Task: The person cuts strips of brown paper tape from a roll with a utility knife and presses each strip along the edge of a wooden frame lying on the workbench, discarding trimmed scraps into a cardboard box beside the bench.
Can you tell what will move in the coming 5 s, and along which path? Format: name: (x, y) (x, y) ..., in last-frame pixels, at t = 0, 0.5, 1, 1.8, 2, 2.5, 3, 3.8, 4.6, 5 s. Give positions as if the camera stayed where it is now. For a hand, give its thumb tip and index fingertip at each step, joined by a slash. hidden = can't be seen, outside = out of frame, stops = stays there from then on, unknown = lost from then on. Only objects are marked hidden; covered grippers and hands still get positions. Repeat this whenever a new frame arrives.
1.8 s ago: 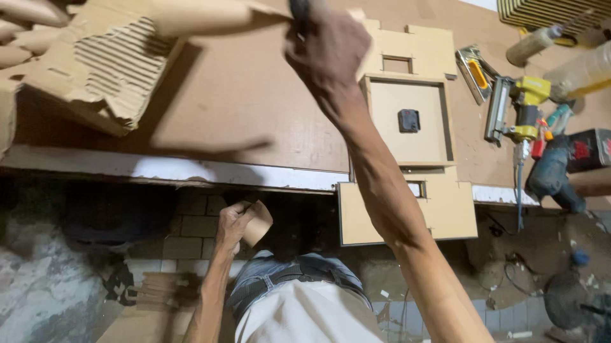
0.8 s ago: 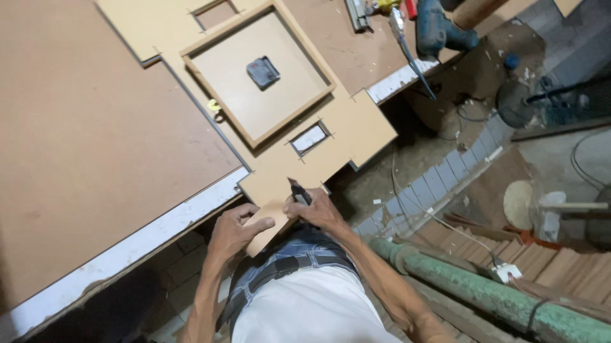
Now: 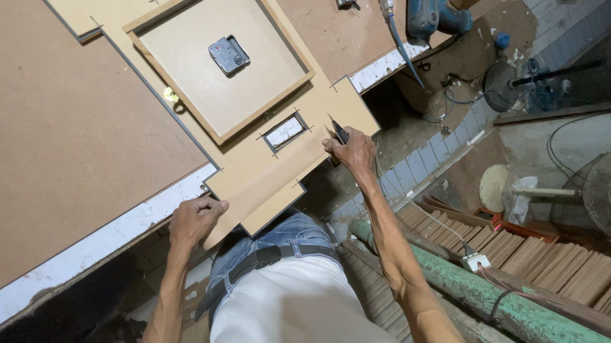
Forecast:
black utility knife: (340, 134) (247, 216) (277, 237) (244, 108) outside (38, 245) (273, 189) (335, 125) (262, 237) (264, 186)
brown paper tape roll: (223, 224) (229, 222) (232, 219) (185, 240) (168, 262) (177, 267) (240, 231) (224, 226) (232, 221) (231, 221)
cut brown paper strip: hidden (285, 168) (285, 168) (199, 122) outside hidden hidden hidden hidden hidden
cut brown paper strip: hidden hidden hidden hidden hidden hidden hidden hidden (282, 172) (239, 185)
left hand: (227, 205)/(221, 212) (234, 199)/(230, 202) (238, 197)/(234, 199) (179, 216)/(184, 220) (155, 241)/(160, 239) (166, 252)/(173, 247) (240, 225)/(236, 218) (227, 208)/(221, 211) (236, 200)/(232, 201) (235, 198)/(231, 196)
right hand: (324, 137)/(333, 139) (252, 226)/(239, 195) (284, 246)/(263, 219) (225, 129)/(232, 109) outside (45, 276)/(36, 264) (264, 204)/(264, 202) (322, 136)/(332, 135) (268, 243)/(251, 214) (268, 202)/(247, 164)

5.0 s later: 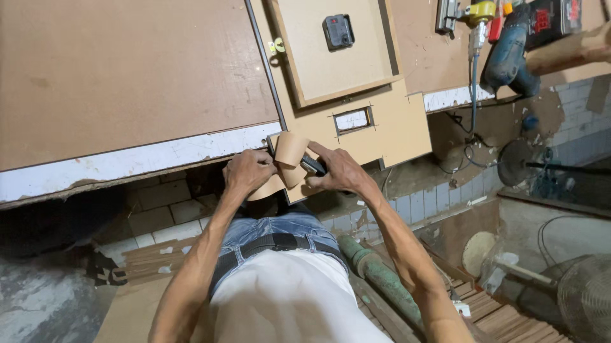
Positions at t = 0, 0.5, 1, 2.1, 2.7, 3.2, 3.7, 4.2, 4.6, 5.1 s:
black utility knife: (313, 165) (308, 118) outside (395, 143) (395, 145) (285, 189) (332, 203) (307, 162) outside (34, 47)
brown paper tape roll: (266, 187) (228, 186) (198, 211) (265, 190) (261, 189) (263, 191) (265, 189) (267, 188) (148, 181) (17, 161)
cut brown paper strip: (291, 155) (282, 114) hidden hidden hidden hidden hidden hidden hidden hidden
cut brown paper strip: hidden hidden hidden hidden hidden (332, 157) (332, 157) (276, 146) outside hidden
left hand: (278, 167)/(273, 164) (240, 161)/(239, 166) (203, 184)/(205, 187) (269, 173)/(261, 179) (267, 173)/(257, 174) (275, 170)/(266, 170) (279, 168)/(270, 168) (280, 165)/(275, 156) (137, 155)/(143, 149) (67, 125)/(64, 133)
right hand: (312, 181)/(305, 140) (294, 144)/(305, 108) unknown

